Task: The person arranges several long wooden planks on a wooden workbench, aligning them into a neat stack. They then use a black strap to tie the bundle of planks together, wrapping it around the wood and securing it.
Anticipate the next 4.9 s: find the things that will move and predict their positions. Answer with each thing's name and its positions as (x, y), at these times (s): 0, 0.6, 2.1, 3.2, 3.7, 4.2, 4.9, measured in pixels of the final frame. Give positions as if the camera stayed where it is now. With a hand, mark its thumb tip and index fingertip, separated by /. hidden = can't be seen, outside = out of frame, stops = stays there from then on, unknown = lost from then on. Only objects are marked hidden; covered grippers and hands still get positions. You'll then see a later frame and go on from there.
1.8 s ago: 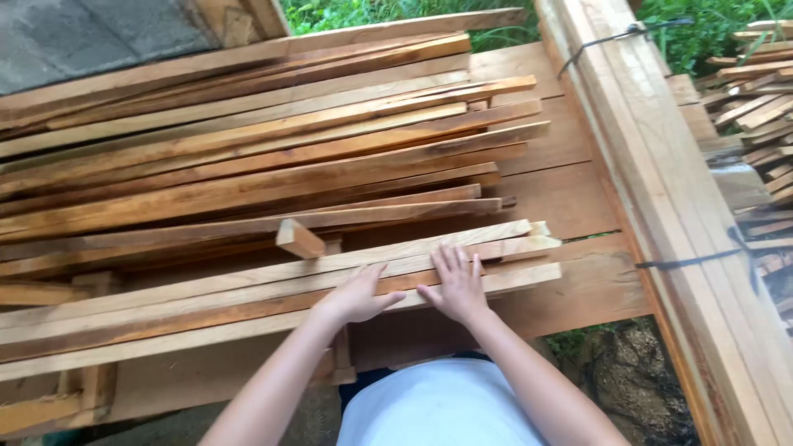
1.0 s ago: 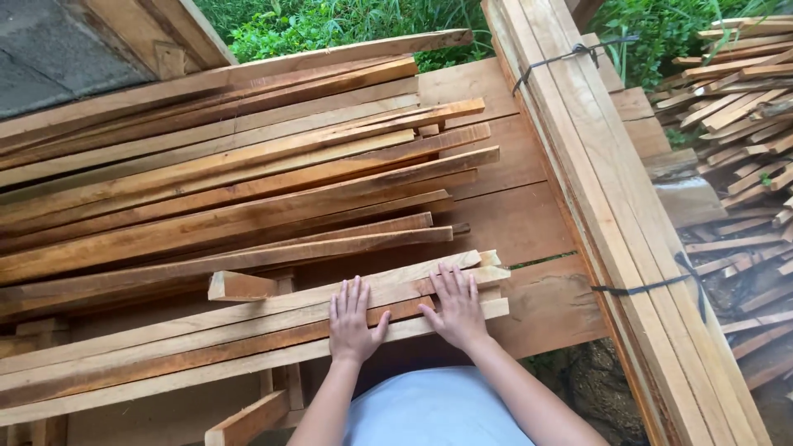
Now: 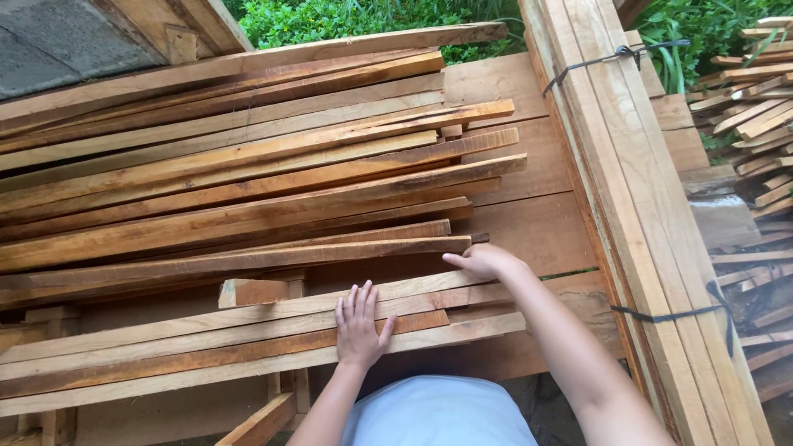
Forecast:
stack of long wooden planks: (273, 332) (268, 328) (259, 345) (258, 343) (245, 344) (251, 339) (250, 335)
left hand: (395, 316)/(373, 288) (393, 312)/(374, 284) (389, 321)/(375, 294) (370, 311)/(359, 293) (360, 313)/(345, 296) (362, 310)/(345, 290) (372, 314)/(344, 284)
right hand: (446, 258)/(466, 268) (408, 268)/(432, 277) (510, 279)/(515, 266) (502, 283)/(501, 286) (476, 286)/(472, 282) (469, 284)/(467, 271) (467, 276)/(451, 286)

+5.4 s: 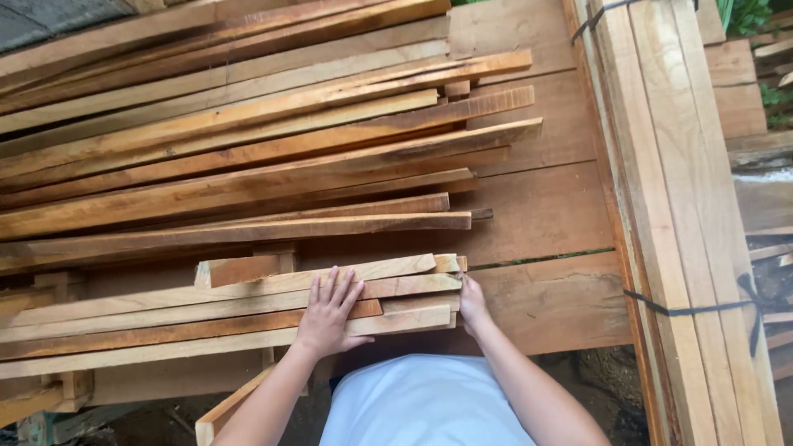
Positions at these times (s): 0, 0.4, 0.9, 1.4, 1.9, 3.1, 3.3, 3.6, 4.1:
stack of long wooden planks: (242, 316) (243, 313) (252, 309) (251, 315) (250, 317) (248, 331) (246, 328) (247, 327) (248, 321)
left hand: (371, 344)/(363, 283) (381, 338)/(376, 281) (386, 335)/(383, 280) (397, 334)/(394, 279) (404, 340)/(400, 285) (399, 345)/(393, 292) (398, 342)/(392, 290) stops
right hand: (462, 270)/(448, 275) (469, 261)/(459, 271) (473, 271)/(461, 275) (487, 295)/(466, 293) (473, 332)/(464, 310) (500, 287)/(485, 285) (488, 309)/(484, 295) (482, 310)/(483, 295) (498, 288)/(481, 286)

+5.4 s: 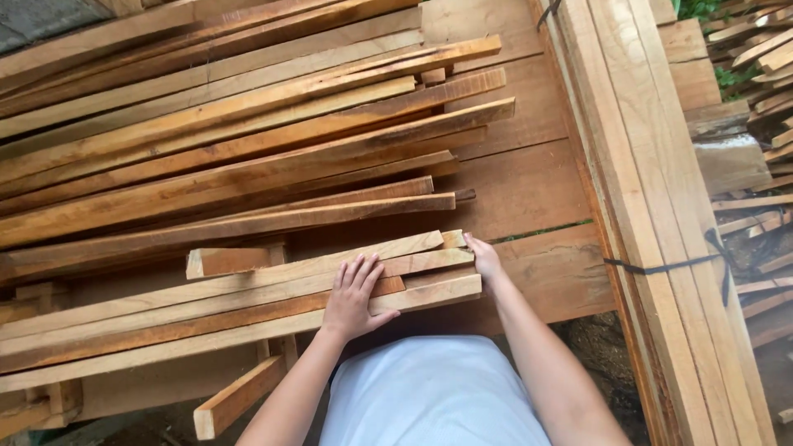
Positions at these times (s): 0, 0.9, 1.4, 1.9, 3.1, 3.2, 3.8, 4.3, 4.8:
left hand: (397, 316)/(383, 265) (395, 320)/(384, 267) (401, 291)/(382, 249) (410, 281)/(396, 238) (438, 266)/(434, 240) (436, 270)/(433, 243) (438, 268)/(437, 247) (350, 265)/(328, 248) (332, 278)/(313, 265)
right hand: (462, 236)/(456, 238) (495, 238)/(464, 248) (459, 234)/(457, 229) (464, 230)/(456, 229) (467, 203)/(449, 213) (470, 206)/(454, 208) (492, 237)/(486, 234) (465, 252)/(476, 244) (416, 277)/(409, 275)

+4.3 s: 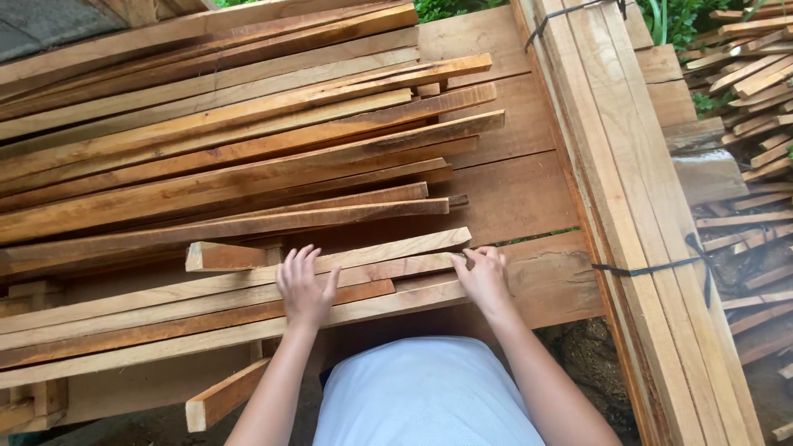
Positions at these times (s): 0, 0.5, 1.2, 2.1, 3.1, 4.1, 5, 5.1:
stack of long wooden planks: (245, 306) (233, 313) (206, 307) (201, 312) (218, 306) (234, 305) stops
left hand: (340, 268)/(320, 251) (322, 281)/(303, 268) (327, 292)/(310, 273) (329, 293)/(315, 272) (339, 298)/(321, 271) (414, 281)/(409, 261) (362, 286)/(354, 267) (363, 288)/(353, 265)
right hand: (452, 260)/(464, 254) (405, 281)/(398, 280) (360, 279)/(388, 272) (365, 271)/(379, 274) (359, 276)/(377, 274) (451, 253)/(485, 247) (442, 223)/(443, 229) (441, 225)/(446, 224)

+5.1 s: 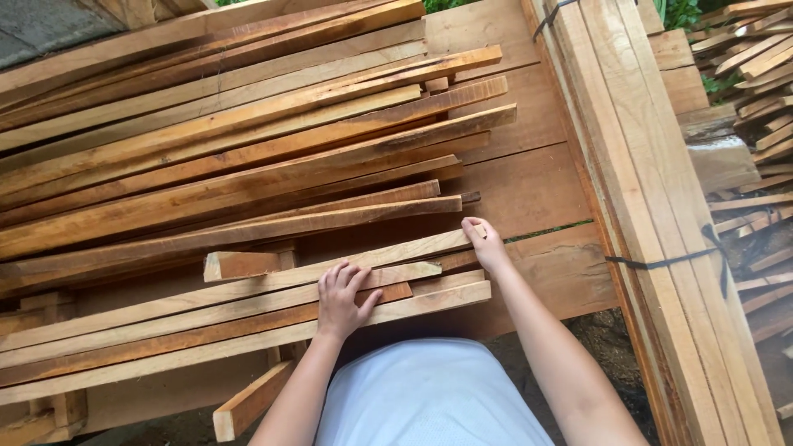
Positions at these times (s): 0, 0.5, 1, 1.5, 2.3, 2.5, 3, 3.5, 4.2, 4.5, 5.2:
stack of long wooden planks: (250, 310) (253, 313) (251, 322) (254, 315) (250, 313) (245, 320) (238, 327) (239, 320) (239, 315) stops
left hand: (382, 291)/(371, 269) (379, 294)/(371, 273) (384, 288)/(374, 272) (420, 275)/(410, 258) (382, 335)/(373, 296) (375, 334)/(369, 300) (373, 340)/(364, 310) (364, 320)/(351, 296) (362, 306)/(361, 290) stops
right hand: (458, 223)/(462, 221) (484, 218)/(470, 224) (468, 221)/(463, 226) (467, 218)/(459, 225) (480, 297)/(486, 288) (470, 297)/(482, 284) (455, 310)/(469, 295) (475, 280)/(479, 278) (475, 263)/(476, 265) (459, 282)/(480, 268) (501, 255)/(499, 249)

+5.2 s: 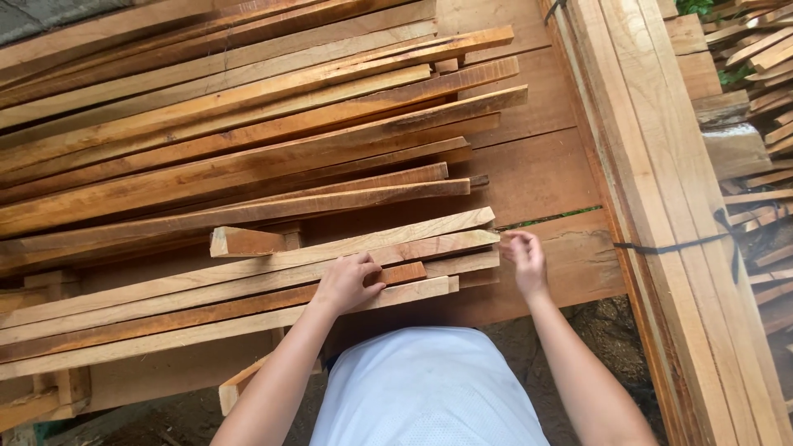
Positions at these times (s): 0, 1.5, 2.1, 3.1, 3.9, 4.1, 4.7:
left hand: (379, 288)/(378, 273) (459, 271)/(453, 257) (454, 293)/(458, 271) (421, 302)/(421, 278) (423, 302)/(423, 280) (425, 303)/(422, 282) (429, 297)/(432, 277)
right hand: (515, 237)/(513, 232) (496, 210)/(490, 203) (518, 219)/(505, 214) (462, 277)/(466, 278) (537, 217)/(508, 219) (528, 218)/(497, 216) (506, 221)/(489, 221)

